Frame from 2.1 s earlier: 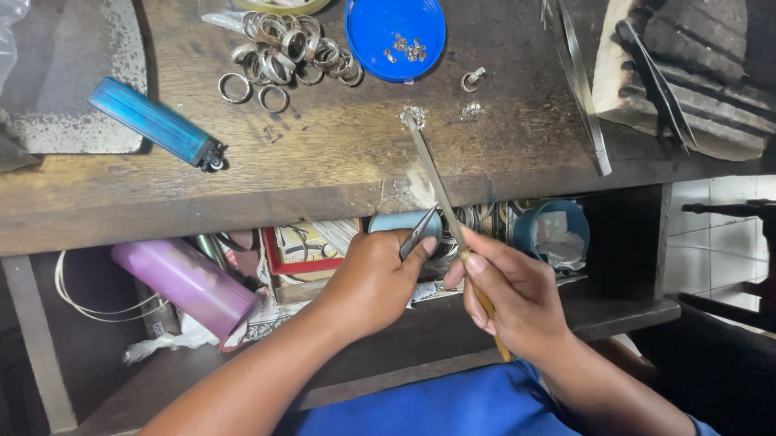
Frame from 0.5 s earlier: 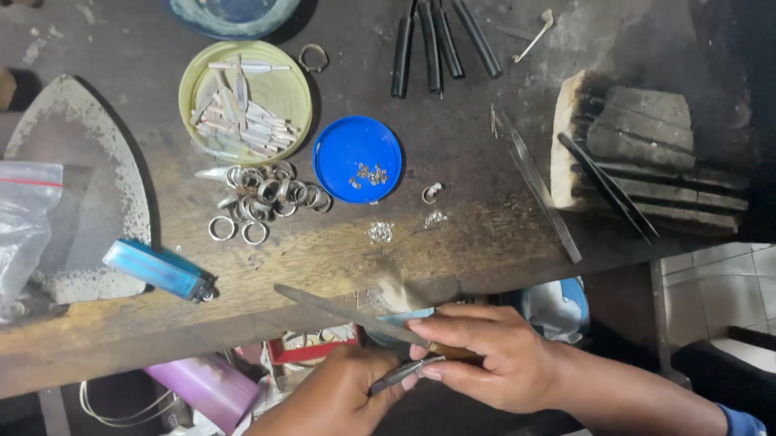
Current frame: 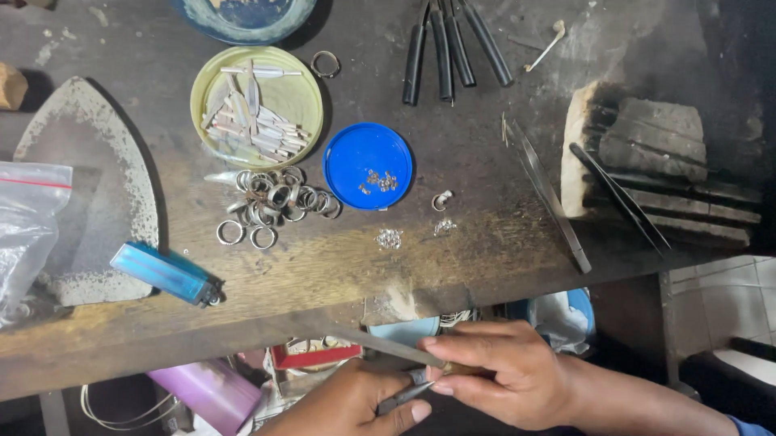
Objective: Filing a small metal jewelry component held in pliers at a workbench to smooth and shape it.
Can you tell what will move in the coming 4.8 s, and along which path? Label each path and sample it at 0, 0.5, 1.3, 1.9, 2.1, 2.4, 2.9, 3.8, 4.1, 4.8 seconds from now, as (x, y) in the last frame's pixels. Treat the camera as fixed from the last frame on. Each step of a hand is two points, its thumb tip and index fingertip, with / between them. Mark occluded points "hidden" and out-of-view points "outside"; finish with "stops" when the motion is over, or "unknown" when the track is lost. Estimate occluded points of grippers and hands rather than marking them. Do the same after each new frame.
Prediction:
metal file with wooden handle: (418, 356) (433, 278) (428, 315) (424, 322) (423, 323) (422, 322) (417, 322) (451, 362) (461, 382) (435, 344)
needle-nose pliers: (395, 401) (388, 391) (393, 401) (389, 401) (389, 404) (389, 406) (389, 403) (395, 347) stops
left hand: (427, 417)/(448, 382) (419, 395)/(394, 410) (418, 409)/(393, 416) (415, 408)/(389, 417) (417, 411)/(388, 421) (419, 418)/(393, 419) (417, 409)/(387, 419) (415, 348)/(399, 375) stops
right hand: (437, 385)/(428, 342) (449, 368)/(451, 295) (433, 384)/(446, 337) (436, 385)/(445, 341) (436, 380)/(444, 341) (436, 379)/(445, 340) (436, 378)/(443, 337) (473, 395)/(454, 356) (484, 419)/(466, 377) (456, 383)/(442, 342)

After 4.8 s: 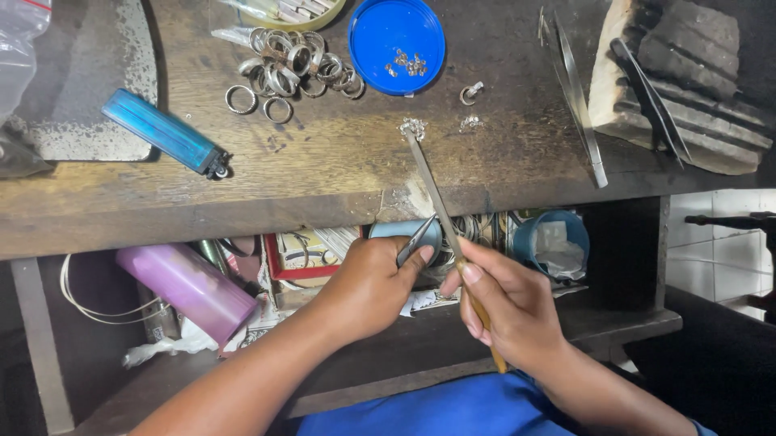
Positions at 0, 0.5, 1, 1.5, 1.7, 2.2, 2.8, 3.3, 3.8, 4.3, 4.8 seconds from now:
metal file with wooden handle: (453, 242) (458, 230) (463, 210) (465, 207) (463, 208) (481, 224) (466, 254) (469, 260) (477, 269) (465, 248) (464, 246)
needle-nose pliers: (407, 249) (406, 249) (413, 284) (413, 291) (413, 292) (398, 252) stops
left hand: (428, 250)/(409, 281) (428, 254)/(400, 284) (436, 297)/(406, 307) (440, 304)/(411, 313) (440, 303)/(409, 312) (422, 255)/(398, 277) (420, 246)/(395, 272) (419, 245)/(392, 273) (419, 246)/(397, 273) stops
right hand: (473, 280)/(460, 240) (482, 262)/(469, 223) (467, 277)/(482, 222) (465, 276)/(488, 228) (464, 276)/(485, 226) (497, 276)/(497, 226) (489, 284)/(474, 246) (491, 294)/(478, 255) (500, 301)/(484, 262) (486, 275)/(471, 245) (487, 271)/(468, 243)

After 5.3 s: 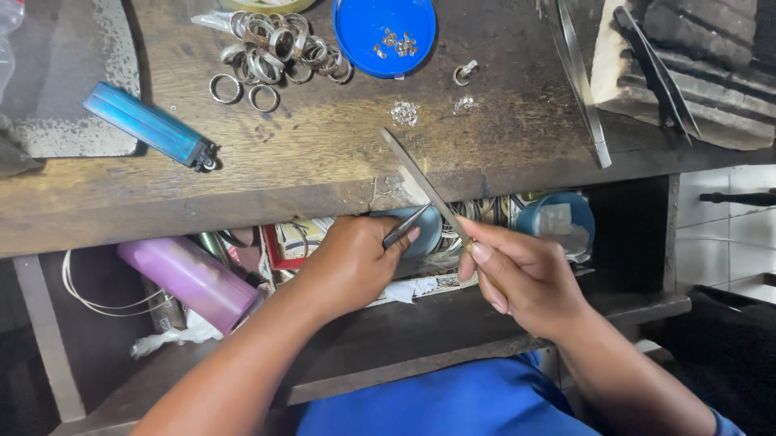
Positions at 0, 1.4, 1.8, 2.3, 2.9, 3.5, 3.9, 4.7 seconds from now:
metal file with wooden handle: (457, 228) (456, 233) (462, 244) (474, 257) (454, 230) (452, 228) (455, 231) (440, 186)
needle-nose pliers: (395, 235) (395, 234) (396, 233) (396, 235) (395, 234) (393, 236) (395, 236) (401, 270)
left hand: (415, 233)/(394, 262) (414, 226)/(393, 261) (415, 224)/(393, 259) (417, 235)/(398, 262) (414, 234)/(404, 256) (412, 232)/(386, 268) (413, 236)/(389, 263) (410, 278)/(391, 285)
right hand: (480, 256)/(463, 220) (475, 264)/(462, 235) (480, 267)/(463, 236) (492, 282)/(477, 244) (476, 262)/(462, 225) (475, 256)/(460, 226) (477, 258)/(460, 222) (455, 261)/(466, 200)

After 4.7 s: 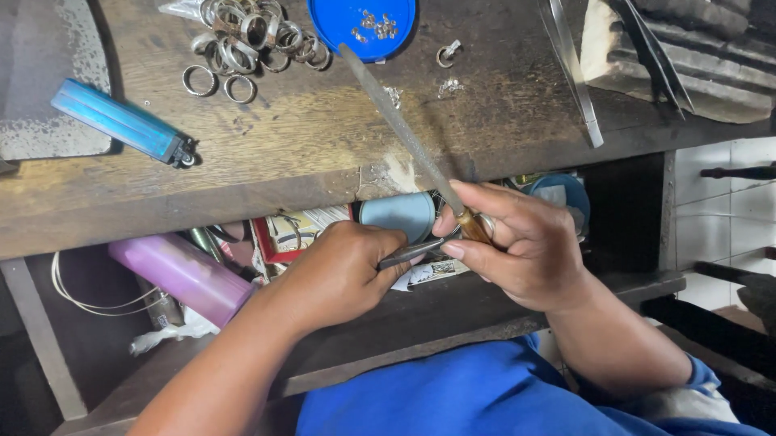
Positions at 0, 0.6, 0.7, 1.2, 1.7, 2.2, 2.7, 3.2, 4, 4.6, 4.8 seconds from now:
metal file with wooden handle: (430, 170) (437, 167) (437, 167) (460, 187) (465, 230) (459, 223) (444, 197) (418, 183) (423, 158) (460, 201) (484, 245)
needle-nose pliers: (395, 257) (401, 255) (401, 255) (388, 231) (387, 221) (386, 221) (384, 223) (388, 251) (391, 254) (380, 225) (382, 222)
left hand: (404, 264)/(386, 272) (398, 259)/(393, 252) (400, 257)/(394, 252) (401, 234)/(380, 243) (405, 217)/(385, 243) (405, 218)/(384, 247) (405, 224)/(380, 251) (417, 259)/(381, 272) (416, 262)/(397, 268) (405, 227)/(382, 254) (406, 220)/(382, 249)
right hand: (448, 245)/(457, 183) (448, 247)/(464, 187) (449, 247)/(465, 187) (482, 237)/(475, 188) (493, 254)/(470, 226) (482, 245)/(462, 217) (476, 227)/(457, 189) (439, 233)/(439, 181) (440, 242)/(449, 171) (484, 247)/(473, 197) (508, 267)/(488, 230)

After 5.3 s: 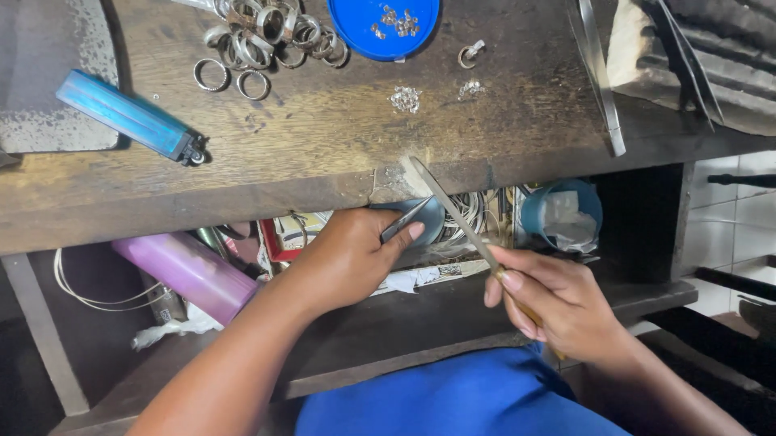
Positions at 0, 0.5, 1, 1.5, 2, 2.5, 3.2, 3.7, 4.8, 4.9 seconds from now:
metal file with wooden handle: (487, 254) (479, 180) (444, 204) (447, 197) (483, 233) (472, 233) (496, 257) (500, 246) (463, 222) (459, 201)
needle-nose pliers: (394, 228) (394, 241) (402, 267) (402, 268) (391, 229) stops
left hand: (415, 223)/(390, 258) (419, 239)/(389, 264) (430, 278)/(393, 283) (432, 280)/(397, 283) (413, 228)/(391, 248) (412, 222)/(390, 254) (412, 222)/(392, 256) (416, 226)/(384, 253) stops
right hand: (509, 276)/(486, 248) (500, 237)/(496, 187) (458, 260)/(465, 207) (456, 260)/(464, 203) (507, 268)/(491, 223) (496, 256)/(473, 228) (515, 274)/(493, 248) (521, 266)/(498, 232) (490, 247)/(466, 209) (494, 231)/(472, 193)

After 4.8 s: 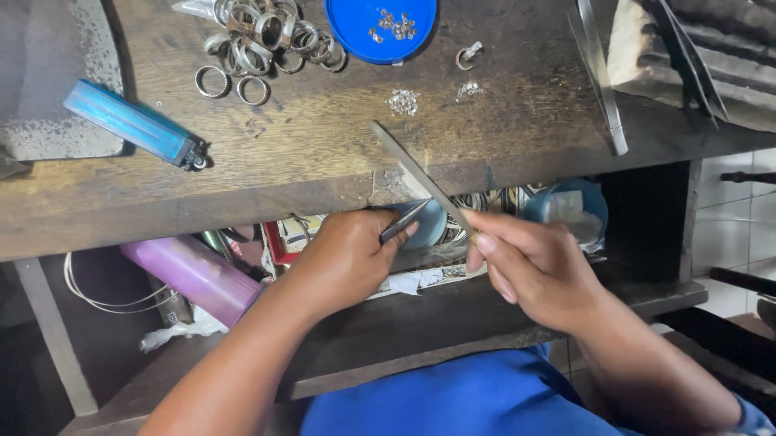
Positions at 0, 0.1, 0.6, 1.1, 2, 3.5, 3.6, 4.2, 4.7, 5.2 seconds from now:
metal file with wooden handle: (461, 220) (457, 199) (451, 186) (533, 77) (533, 57) (544, 57) (543, 52) (439, 15) (550, 25) (565, 33)
needle-nose pliers: (393, 229) (392, 229) (403, 263) (354, 253) (267, 180) (265, 190) (263, 189) (244, 185) (241, 180) (241, 172)
left hand: (413, 227)/(385, 254) (415, 230)/(380, 256) (437, 268)/(393, 282) (406, 234)/(369, 266) (331, 160)/(334, 209) (330, 170)/(331, 218) (328, 171)/(330, 214) (313, 169)/(308, 211) (311, 163)/(303, 208) (312, 162)/(311, 194)
right hand: (488, 245)/(464, 208) (492, 229)/(469, 191) (464, 245)/(465, 178) (527, 146)/(529, 71) (527, 108)/(524, 44) (531, 110)/(530, 41) (530, 107)/(529, 43) (432, 87)/outside (525, 86)/(548, 3) (550, 79)/(552, 12)

